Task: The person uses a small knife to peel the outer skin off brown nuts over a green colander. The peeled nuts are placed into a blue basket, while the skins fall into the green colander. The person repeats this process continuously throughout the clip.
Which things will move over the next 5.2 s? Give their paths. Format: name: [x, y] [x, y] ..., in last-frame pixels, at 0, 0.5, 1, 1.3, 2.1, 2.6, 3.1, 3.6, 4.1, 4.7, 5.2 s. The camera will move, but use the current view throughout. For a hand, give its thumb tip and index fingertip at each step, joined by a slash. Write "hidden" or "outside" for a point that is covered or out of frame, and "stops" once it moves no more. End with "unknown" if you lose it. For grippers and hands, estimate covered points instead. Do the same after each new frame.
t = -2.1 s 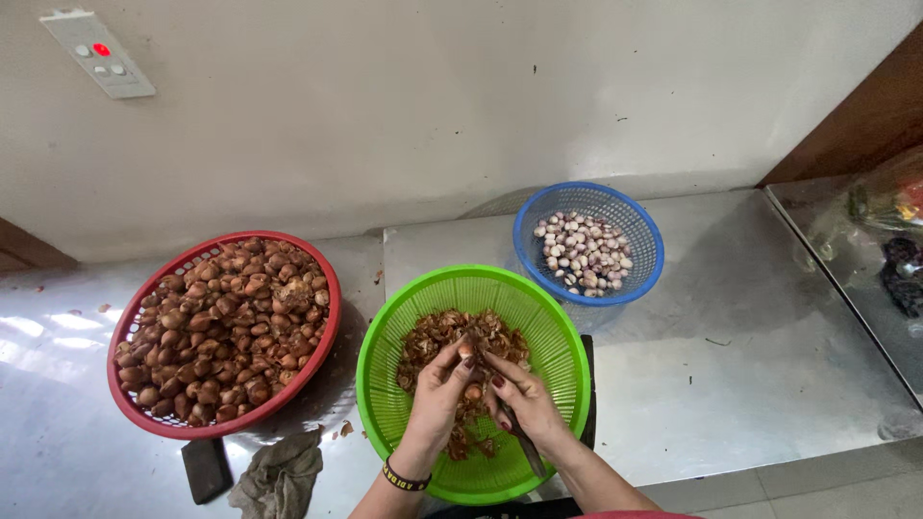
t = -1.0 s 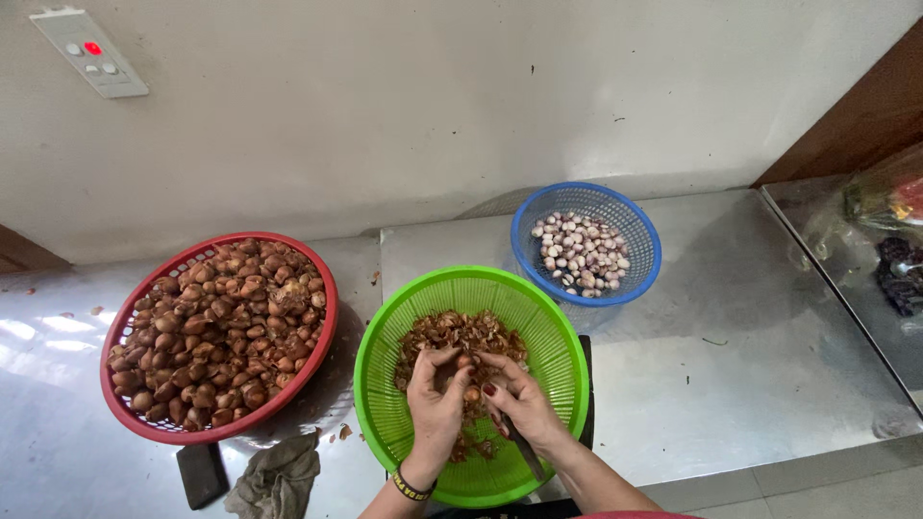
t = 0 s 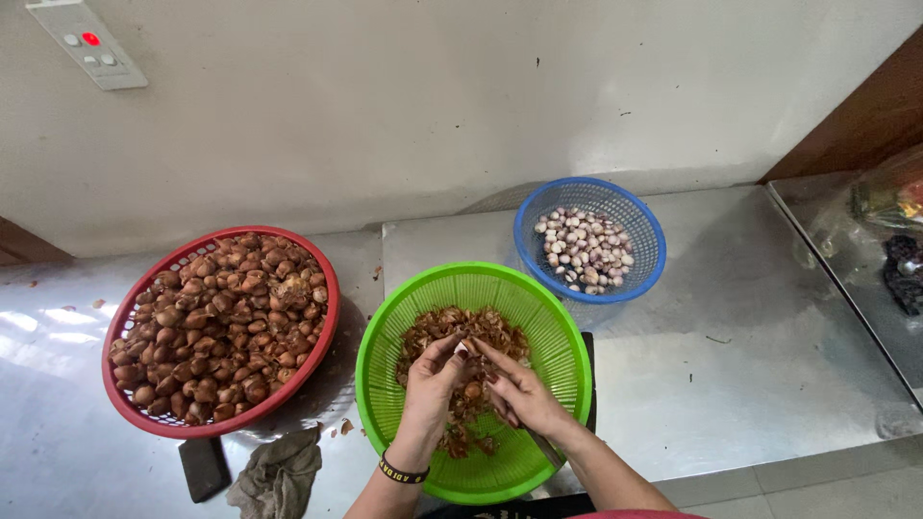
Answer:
left hand: [459, 355]/[462, 338] [459, 361]/[462, 346] [455, 357]/[458, 346] [459, 361]/[459, 349] stops
right hand: [491, 380]/[479, 340] [506, 380]/[481, 354] [507, 367]/[488, 341] [499, 380]/[476, 352] [493, 391]/[481, 354] [508, 369]/[485, 344] [497, 387]/[482, 349] [494, 389]/[478, 351] [500, 380]/[486, 343] [507, 380]/[480, 351] [506, 373]/[484, 352]

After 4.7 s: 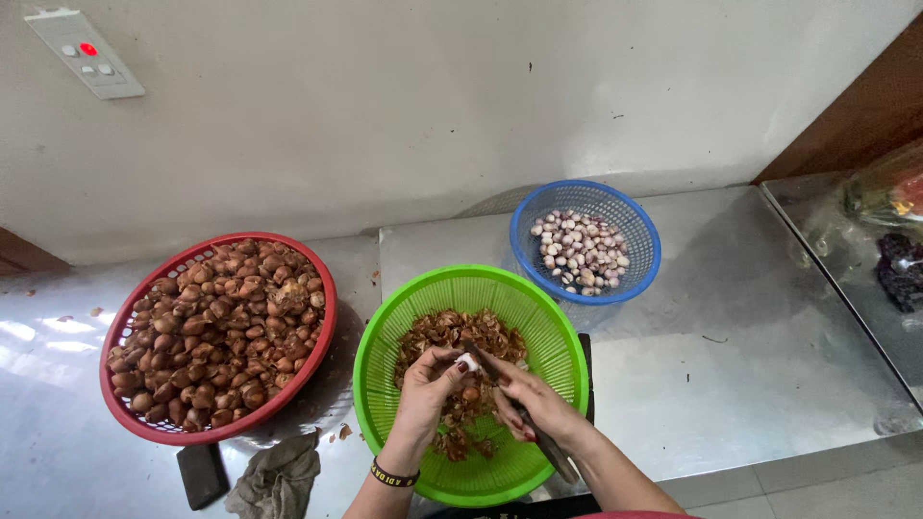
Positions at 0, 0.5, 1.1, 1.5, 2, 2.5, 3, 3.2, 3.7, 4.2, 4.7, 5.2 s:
small dark knife: [519, 408] [521, 406] [500, 399] [513, 407] [512, 413] [511, 407] [524, 405] [530, 397] [511, 397] [509, 392] [505, 408] [503, 400]
right hand: [505, 383]/[478, 354] [504, 376]/[482, 355] [474, 392]/[471, 343] [491, 371]/[480, 342] [493, 380]/[479, 350] [489, 399]/[476, 354] [504, 371]/[489, 341] [508, 363]/[499, 328] [497, 366]/[477, 339] [492, 364]/[479, 335] [485, 373]/[479, 340] [491, 374]/[464, 351]

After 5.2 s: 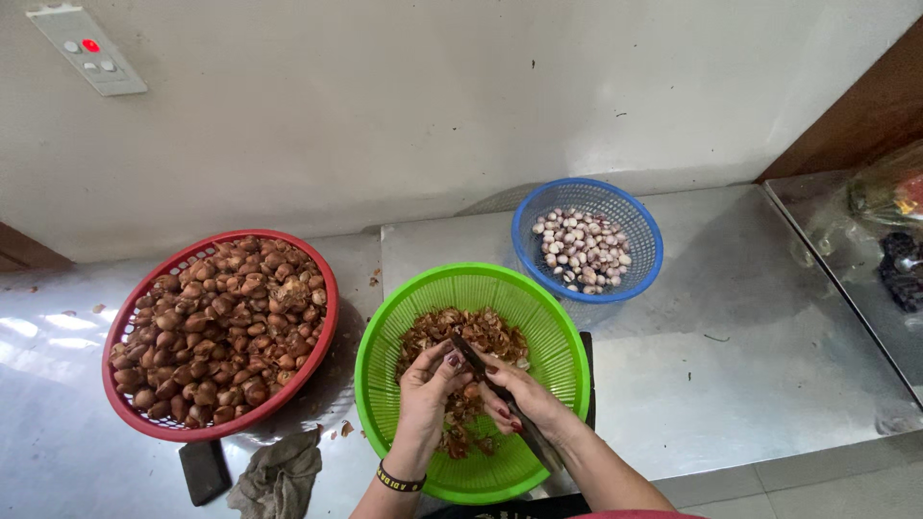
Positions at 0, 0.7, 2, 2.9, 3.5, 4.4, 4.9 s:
small dark knife: [505, 398] [511, 398] [570, 327] [524, 394] [508, 374] [506, 399] [504, 380]
small shallot-like nut: [453, 359] [452, 356] [539, 292] hidden hidden hidden hidden
small shallot-like nut: [472, 391] [472, 391] hidden [479, 370] [477, 361] [469, 348] [470, 349]
left hand: [451, 359]/[454, 343] [442, 356]/[447, 338] [496, 382]/[487, 363] [488, 392]/[486, 356] [478, 368]/[483, 352] [460, 347]/[467, 327] [469, 347]/[476, 343]
right hand: [492, 372]/[466, 349] [491, 368]/[477, 336] [535, 296]/[560, 274] [491, 366]/[489, 331] [489, 378]/[486, 331] [488, 391]/[487, 344] [490, 375]/[489, 342]

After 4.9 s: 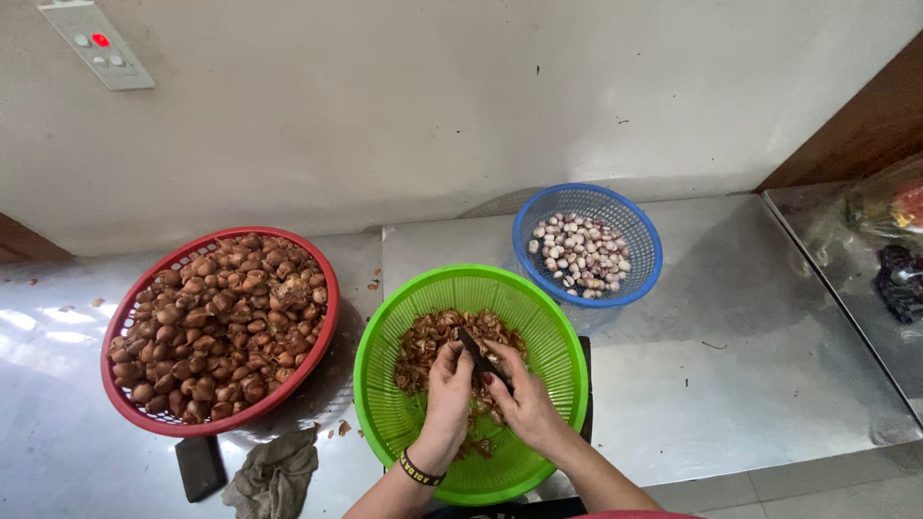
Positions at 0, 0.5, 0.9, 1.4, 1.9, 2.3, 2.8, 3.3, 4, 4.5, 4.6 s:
small dark knife: [502, 382] [528, 398] [514, 391] [503, 379] [508, 378] [511, 390] [505, 393] [517, 408] [507, 404] [506, 403] [512, 413]
small shallot-like nut: [469, 350] [469, 372] [464, 356] [457, 360] [465, 352] [475, 350] [468, 349] [462, 349] stops
left hand: [467, 349]/[474, 345] [467, 369]/[481, 351] [477, 352]/[475, 346] [471, 352]/[470, 352] [466, 354]/[469, 350] [464, 355]/[472, 351] [474, 356]/[483, 345] [453, 353]/[462, 344] [464, 368]/[468, 350] [457, 359]/[459, 350] [457, 359]/[462, 347]
right hand: [488, 377]/[488, 344] [512, 353]/[503, 332] [497, 368]/[495, 336] [486, 373]/[485, 338] [487, 376]/[487, 342] [507, 358]/[491, 362] [509, 365]/[488, 362] [504, 378]/[499, 338] [487, 393]/[480, 360] [489, 391]/[481, 355] [499, 373]/[485, 347]

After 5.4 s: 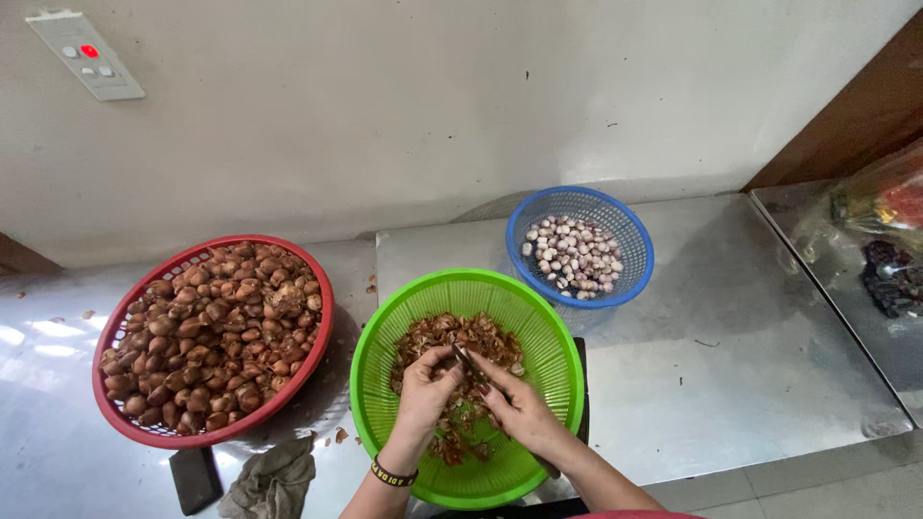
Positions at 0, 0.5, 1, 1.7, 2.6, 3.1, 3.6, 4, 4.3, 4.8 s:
small dark knife: [505, 408] [511, 391] [508, 404] [518, 403] [503, 388] [536, 357] [512, 413] [526, 405] [510, 416] [508, 407]
small shallot-like nut: [457, 355] [458, 351] [462, 354] [460, 362] [472, 373] hidden hidden hidden hidden hidden
left hand: [462, 368]/[462, 352] [454, 361]/[455, 350] [456, 362]/[458, 347] [457, 369]/[460, 343] [461, 363]/[472, 374] [455, 362]/[466, 355] [461, 369]/[468, 354] [449, 364]/[460, 356] [456, 366]/[460, 350] [457, 366]/[457, 360]
right hand: [485, 392]/[473, 351] [502, 361]/[489, 337] [498, 367]/[477, 367] [504, 369]/[494, 338] [480, 388]/[476, 372] [523, 322]/[518, 335] [492, 383]/[473, 350] [505, 373]/[501, 336] [495, 386]/[478, 355] [502, 373]/[484, 381]

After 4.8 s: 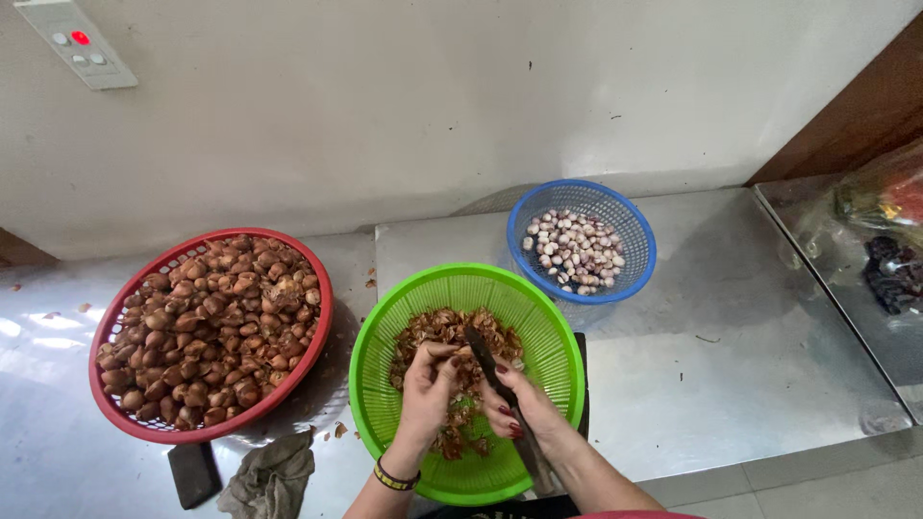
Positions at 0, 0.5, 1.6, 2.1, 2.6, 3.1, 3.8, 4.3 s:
small dark knife: [508, 402] [493, 416] [501, 413] [508, 416] [512, 408] [511, 406] [524, 395] [526, 370]
small shallot-like nut: [453, 358] [462, 344] [460, 347] [463, 349] [463, 351] [464, 346] [461, 361] [484, 357]
right hand: [502, 367]/[483, 376] [481, 377]/[474, 342] [483, 376]/[473, 344] [487, 379]/[477, 347] [498, 375]/[479, 351] [492, 369]/[484, 339] [506, 360]/[502, 328] [497, 343]/[492, 337]

